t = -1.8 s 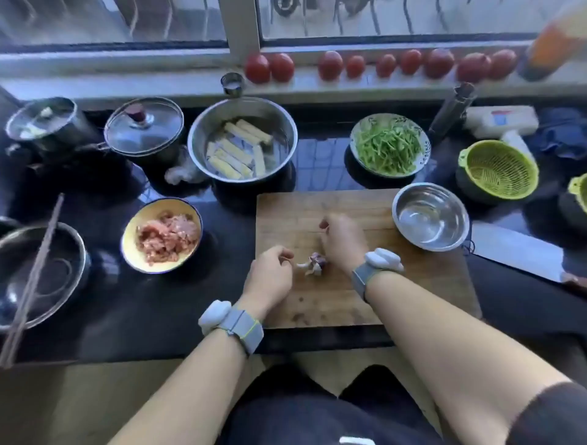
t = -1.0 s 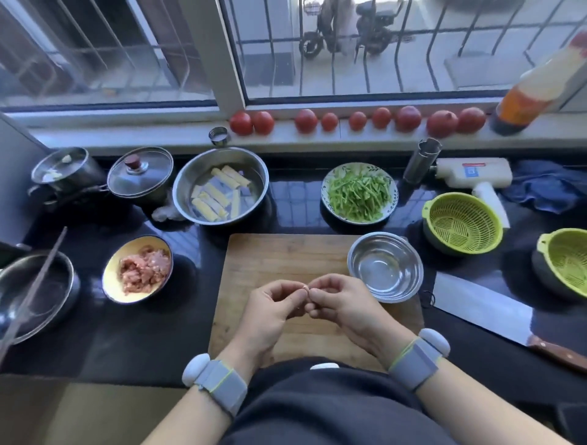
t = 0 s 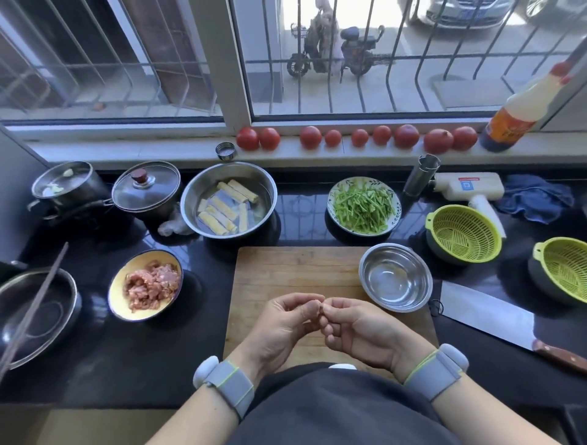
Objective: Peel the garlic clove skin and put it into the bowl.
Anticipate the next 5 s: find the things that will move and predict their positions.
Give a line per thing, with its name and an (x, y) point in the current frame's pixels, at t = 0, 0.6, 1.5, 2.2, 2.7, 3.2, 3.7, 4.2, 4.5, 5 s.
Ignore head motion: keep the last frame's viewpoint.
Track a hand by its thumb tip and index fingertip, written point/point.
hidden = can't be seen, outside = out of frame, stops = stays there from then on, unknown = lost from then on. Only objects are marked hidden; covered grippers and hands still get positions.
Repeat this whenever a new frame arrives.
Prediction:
small garlic clove: (322, 304) (321, 297) (321, 301) (324, 305) (321, 303) (305, 309) (301, 324) (304, 326) (305, 327) (313, 318)
left hand: (320, 306)/(325, 301) (318, 298)/(320, 294) (318, 305)/(321, 297) (321, 309)/(326, 301) (319, 308)/(322, 301) (304, 312)/(310, 312) (303, 325)/(306, 326) (306, 329)/(308, 331) (307, 328)/(308, 330) (312, 320)/(312, 319)
right hand: (318, 308)/(320, 311) (323, 296)/(320, 304) (321, 303)/(320, 309) (323, 308)/(323, 313) (322, 306)/(322, 307) (337, 312)/(335, 319) (340, 320)/(331, 322) (333, 315)/(335, 326) (338, 324)/(336, 331) (318, 319)/(315, 322)

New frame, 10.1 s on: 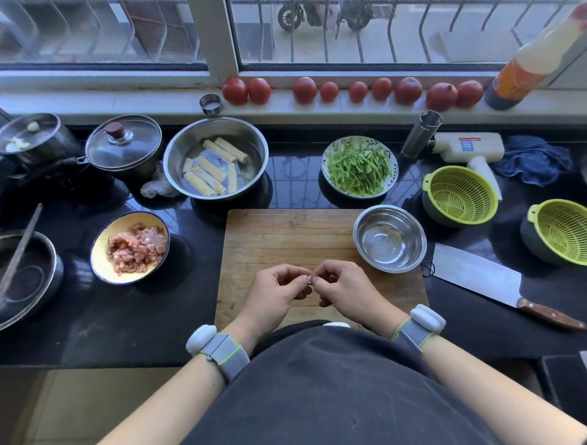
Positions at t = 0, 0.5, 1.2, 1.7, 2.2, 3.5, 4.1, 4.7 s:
right hand: (313, 280)/(312, 286) (314, 279)/(312, 285) (327, 276)/(328, 289) (313, 284)/(314, 288) (316, 283)/(316, 288) (328, 282)/(321, 284) (310, 284)/(311, 287) (315, 280)/(316, 287)

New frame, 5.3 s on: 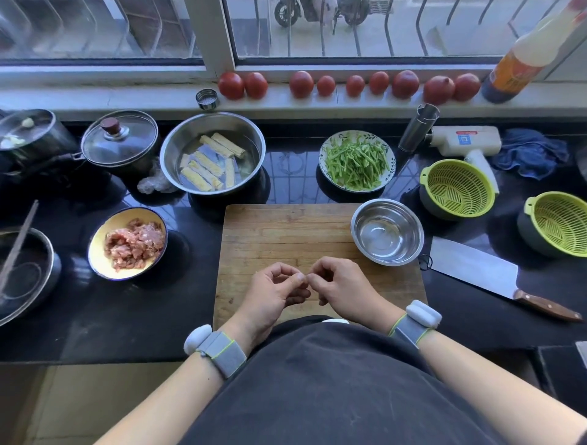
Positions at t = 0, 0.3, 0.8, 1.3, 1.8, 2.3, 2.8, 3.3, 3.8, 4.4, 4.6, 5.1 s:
small garlic clove: (305, 278) (299, 278) (294, 285) (354, 257) hidden hidden hidden hidden hidden hidden hidden hidden
partial garlic bulb with papery skin: (277, 268) (277, 268) (277, 268) (277, 268) (277, 268) (288, 264) (289, 263) (290, 268) (282, 263) (286, 265) (284, 257) (276, 247)
purple-skinned garlic clove: hidden hidden hidden hidden hidden hidden hidden hidden hidden (250, 263) (243, 256) (269, 256)
left hand: (303, 276)/(302, 278) (297, 276)/(297, 274) (294, 285)/(292, 281) (342, 258)/(337, 254) (244, 270)/(248, 262) (289, 276)/(287, 264) (291, 273)/(289, 269) (292, 267)/(293, 263) (281, 252)/(282, 251) (251, 263)/(255, 252) (243, 255)/(246, 250) (271, 260)/(267, 253)
right hand: (309, 275)/(310, 282) (321, 267)/(325, 281) (334, 275)/(334, 286) (359, 257)/(359, 262) (359, 236)/(359, 244) (306, 273)/(305, 269) (294, 265)/(294, 256) (290, 265)/(292, 263) (284, 253)/(284, 253) (290, 256)/(289, 251) (282, 241)/(281, 241) (271, 256)/(272, 254)

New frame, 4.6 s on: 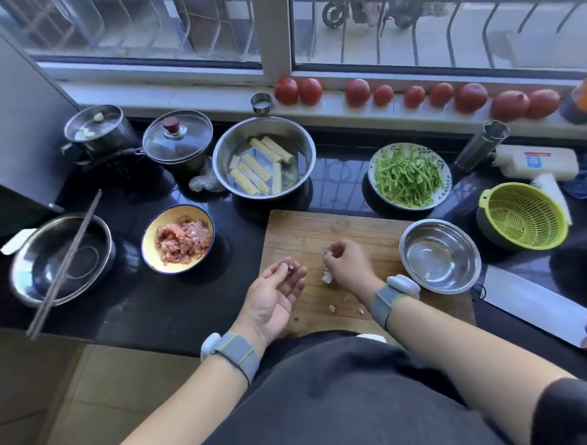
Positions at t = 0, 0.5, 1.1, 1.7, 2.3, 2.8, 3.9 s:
partial garlic bulb with papery skin: (327, 271) (323, 261) (323, 261) (292, 265) stops
purple-skinned garlic clove: (289, 266) (316, 269) (387, 285) (353, 302) (358, 282) (357, 284) (355, 286)
left hand: (288, 265)/(292, 260) (317, 273)/(313, 265) (318, 298)/(326, 291) (295, 279)/(300, 257) (356, 291)/(360, 276) (349, 284)/(357, 272) (349, 293)/(357, 282)
right hand: (326, 254)/(325, 253) (318, 270)/(318, 267) (389, 284)/(385, 280) (359, 298)/(351, 301) (362, 285)/(366, 286) (358, 283)/(355, 288) (358, 290)/(358, 291)

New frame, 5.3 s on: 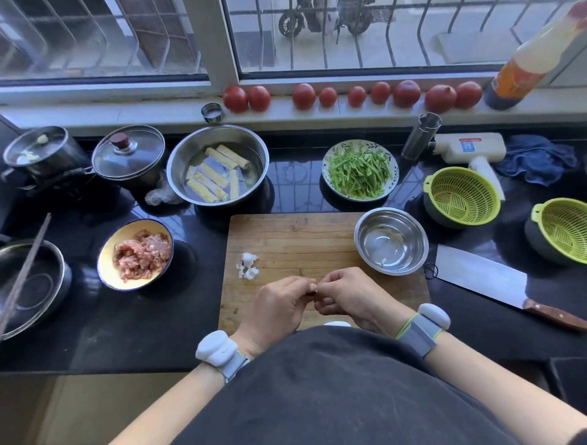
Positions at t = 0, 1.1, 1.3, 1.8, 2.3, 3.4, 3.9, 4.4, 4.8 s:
purple-skinned garlic clove: (313, 291) (308, 291) (309, 293) (308, 291) (309, 295) (310, 296) (316, 298) (309, 293) (295, 288)
left hand: (311, 291)/(315, 287) (303, 295)/(310, 283) (305, 299)/(310, 287) (307, 294)/(311, 282) (304, 295)/(310, 286) (301, 299)/(310, 292) (306, 299)/(312, 294) (305, 298)/(304, 291) (291, 290)/(293, 282)
right hand: (316, 294)/(316, 293) (313, 290)/(312, 293) (315, 293)/(313, 297) (314, 288)/(313, 292) (320, 291)/(317, 293) (310, 297)/(311, 301) (316, 302)/(315, 301) (311, 298)/(313, 297) (330, 291)/(335, 304)

